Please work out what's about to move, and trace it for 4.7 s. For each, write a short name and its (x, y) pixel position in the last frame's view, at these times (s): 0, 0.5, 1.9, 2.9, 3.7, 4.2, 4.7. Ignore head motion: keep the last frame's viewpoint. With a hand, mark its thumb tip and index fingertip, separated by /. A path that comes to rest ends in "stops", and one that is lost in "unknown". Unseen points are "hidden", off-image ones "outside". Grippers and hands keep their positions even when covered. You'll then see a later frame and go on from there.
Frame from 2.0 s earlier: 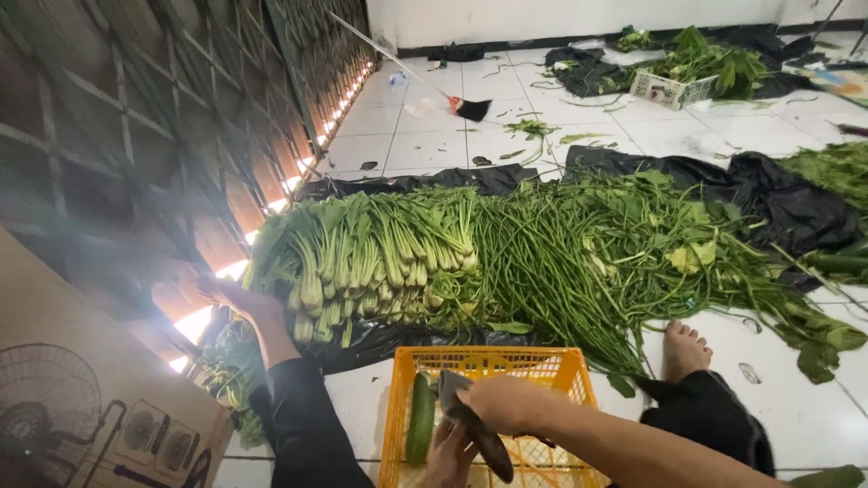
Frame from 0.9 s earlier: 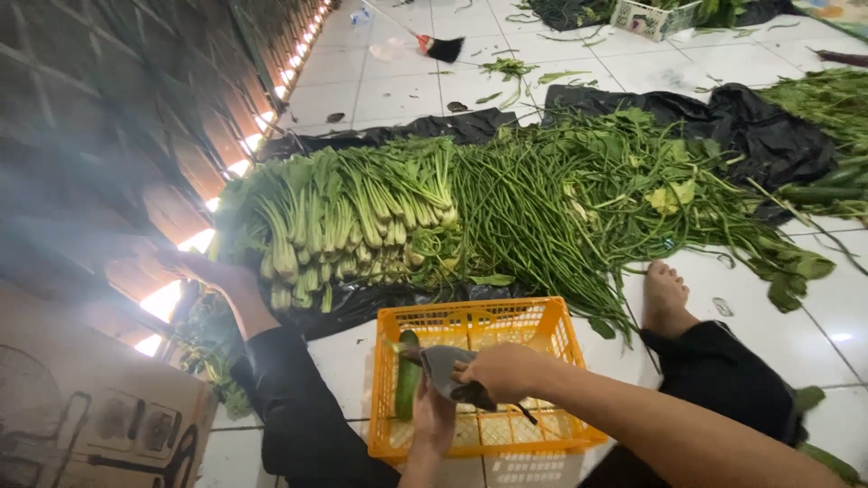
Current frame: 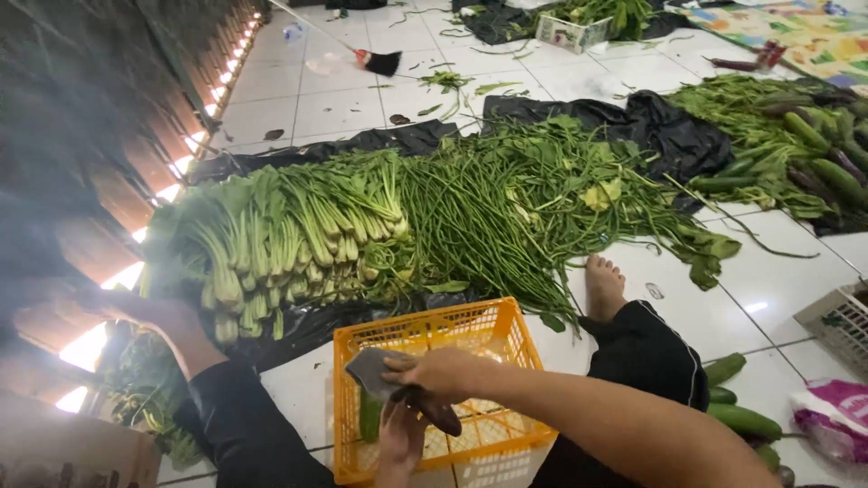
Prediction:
dark gray cloth: (381, 373) (411, 386) (427, 363) (385, 384) (405, 377) (436, 396) (447, 395)
left hand: (399, 400)/(406, 388) (394, 399)/(391, 379) (400, 391)/(401, 378) (386, 403)/(392, 389) (394, 400)/(394, 381) stops
right hand: (418, 399)/(385, 380) (443, 403)/(408, 395) (437, 352)/(442, 361) (422, 401)/(402, 412) (402, 383)/(410, 386) (433, 393)/(428, 396) (435, 381)/(446, 379)

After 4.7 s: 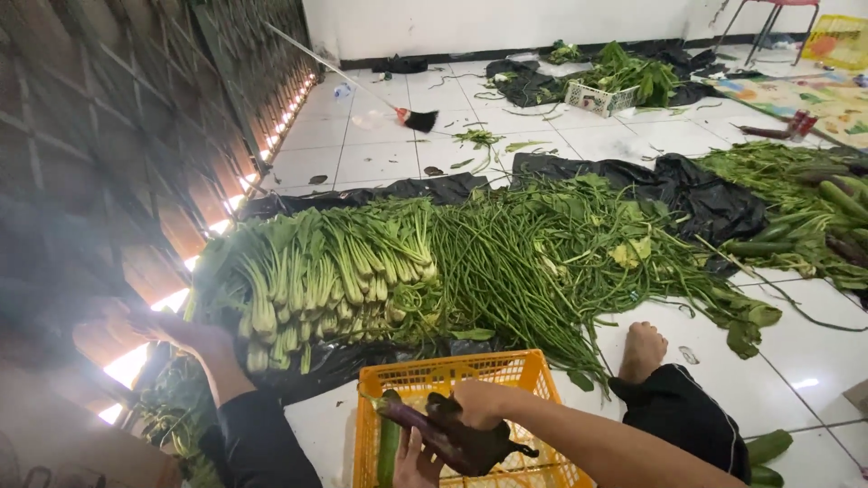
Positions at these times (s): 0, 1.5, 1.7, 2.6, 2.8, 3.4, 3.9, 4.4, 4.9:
purple eggplant: (427, 434) (424, 432) (423, 431) (416, 433) (407, 431) (426, 429) (453, 431) (413, 427) (407, 424)
dark gray cloth: (471, 438) (456, 428) (464, 429) (417, 428) (429, 437) (488, 413) (420, 393) (421, 422) (520, 455)
left hand: (412, 432)/(415, 415) (403, 429)/(408, 415) (403, 430)/(406, 418) (402, 440)/(406, 423) (398, 439)/(406, 423) (404, 424)/(419, 414) (445, 436)/(440, 408) (411, 443)/(398, 419) (397, 430)/(397, 409)
right hand: (459, 422)/(470, 420) (442, 421)/(442, 419) (457, 415)/(456, 416) (446, 443)/(423, 439) (465, 441)/(441, 448) (512, 415)/(513, 418) (448, 401)/(423, 387) (437, 438)/(445, 442) (516, 449)/(517, 447)

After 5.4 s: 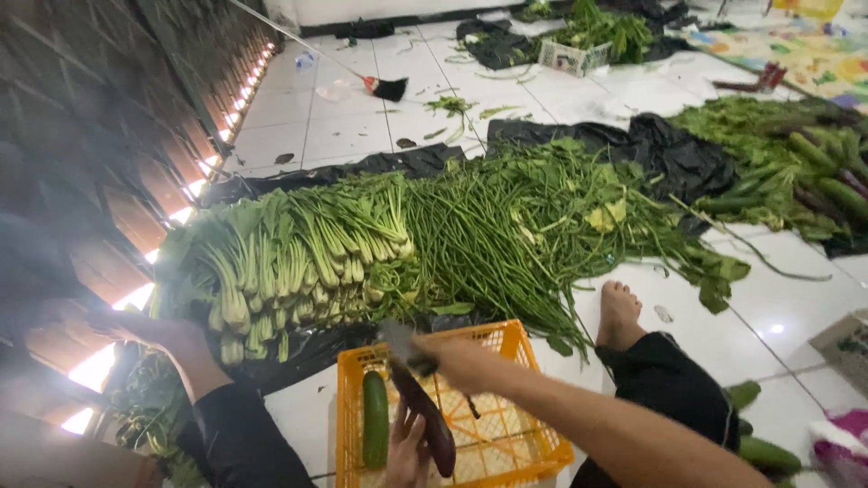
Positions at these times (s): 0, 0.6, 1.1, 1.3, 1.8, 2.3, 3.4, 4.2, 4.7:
purple eggplant: (425, 411) (414, 396) (385, 400) (407, 401) (439, 420) (414, 409) (402, 398) (413, 403) (384, 395)
dark gray cloth: (410, 348) (413, 392) (460, 420) (499, 415) (382, 385) (384, 391) (452, 420) (377, 384) (403, 395)
left hand: (420, 418)/(411, 396) (415, 412)/(392, 390) (391, 409)/(385, 392) (409, 410)/(403, 393) (425, 417)/(430, 400) (401, 415)/(408, 403) (411, 410)/(411, 393) (408, 414)/(409, 401) (394, 411)/(390, 395)
right hand: (433, 363)/(406, 341) (439, 405)/(438, 398) (491, 434)/(495, 430) (484, 407)/(491, 407) (417, 403)/(381, 385) (423, 419)/(414, 413) (473, 434)/(470, 428) (410, 411)/(397, 390) (430, 410)/(434, 405)

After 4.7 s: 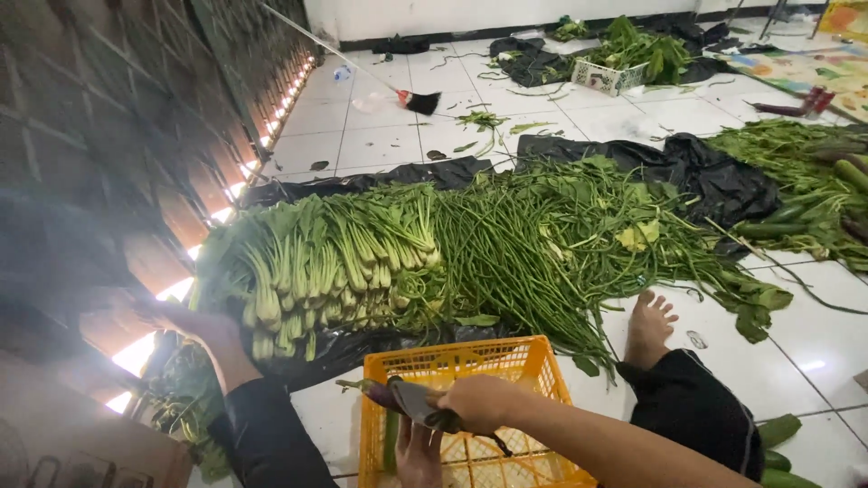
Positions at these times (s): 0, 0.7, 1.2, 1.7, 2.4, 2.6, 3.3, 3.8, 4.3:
purple eggplant: (404, 405) (459, 423) (417, 410) (462, 422) (408, 403) (443, 416) (414, 399) (414, 404) (439, 405)
dark gray cloth: (425, 405) (414, 381) (411, 407) (440, 407) (426, 407) (424, 402) (444, 407) (464, 414) (495, 391)
left hand: (414, 422)/(410, 405) (456, 437)/(456, 412) (417, 429)/(415, 412) (451, 430)/(455, 412) (424, 426)/(417, 407) (436, 427)/(440, 411) (430, 420)/(420, 397) (421, 416)/(421, 399) (434, 417)/(444, 408)
right hand: (452, 421)/(456, 416) (443, 393)/(408, 367) (437, 426)/(437, 417) (471, 423)/(438, 395) (454, 417)/(437, 411) (435, 412)/(430, 399) (478, 419)/(465, 416) (490, 427)/(460, 406) (513, 390)/(510, 386)

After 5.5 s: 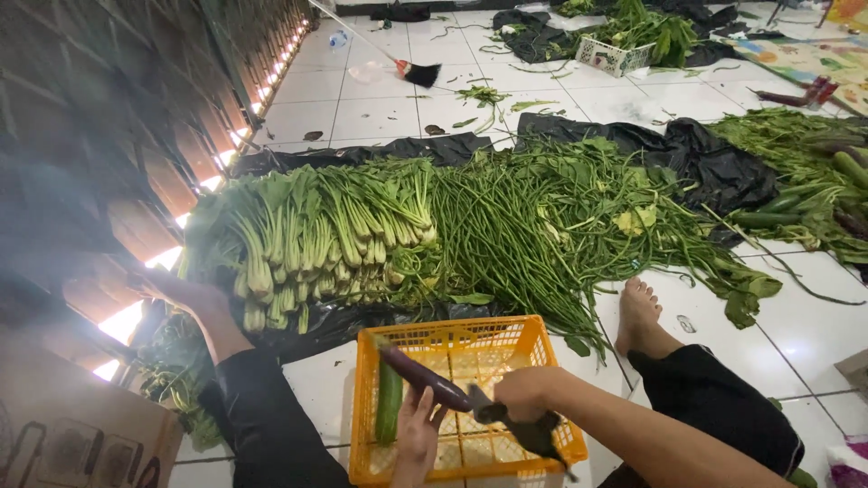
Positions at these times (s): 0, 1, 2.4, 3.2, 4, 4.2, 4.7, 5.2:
purple eggplant: (426, 380) (409, 374) (406, 370) (405, 393) (409, 384) (409, 384) (416, 395) (417, 395)
dark gray cloth: (518, 422) (428, 383) (438, 378) (420, 373) (470, 390) (476, 397) (471, 389) (474, 398)
left hand: (429, 393)/(430, 375) (415, 401)/(414, 386) (419, 386)/(407, 368) (425, 396)/(414, 377) (431, 393)/(426, 369) (431, 394)/(427, 370) (431, 405)/(432, 392) (429, 414)/(414, 386)
right hand: (522, 413)/(523, 417) (459, 398)/(463, 397) (472, 389)/(450, 383) (443, 387)/(419, 361) (452, 375)/(457, 365) (451, 378)/(469, 365) (439, 357)/(451, 364) (432, 363)/(468, 375)

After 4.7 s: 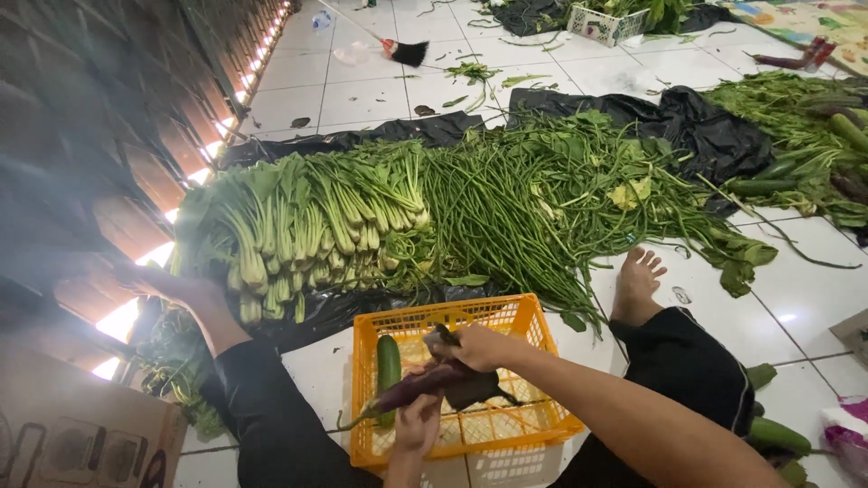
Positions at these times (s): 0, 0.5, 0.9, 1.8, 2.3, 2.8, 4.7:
purple eggplant: (414, 388) (414, 388) (415, 392) (417, 387) (420, 399) (421, 397) (457, 392)
dark gray cloth: (468, 380) (471, 388) (468, 400) (479, 388) (468, 383) (491, 398) (500, 388)
left hand: (429, 397)/(429, 384) (427, 406)/(410, 380) (428, 415)/(411, 385) (328, 396)/(303, 377) (113, 277)/(108, 280) (100, 285)/(103, 289) outside/(83, 475)
right hand: (434, 349)/(447, 356) (428, 355)/(464, 365) (431, 355)/(459, 376) (435, 354)/(462, 366) (431, 356)/(449, 362) (444, 365)/(468, 379) (455, 362)/(471, 358)

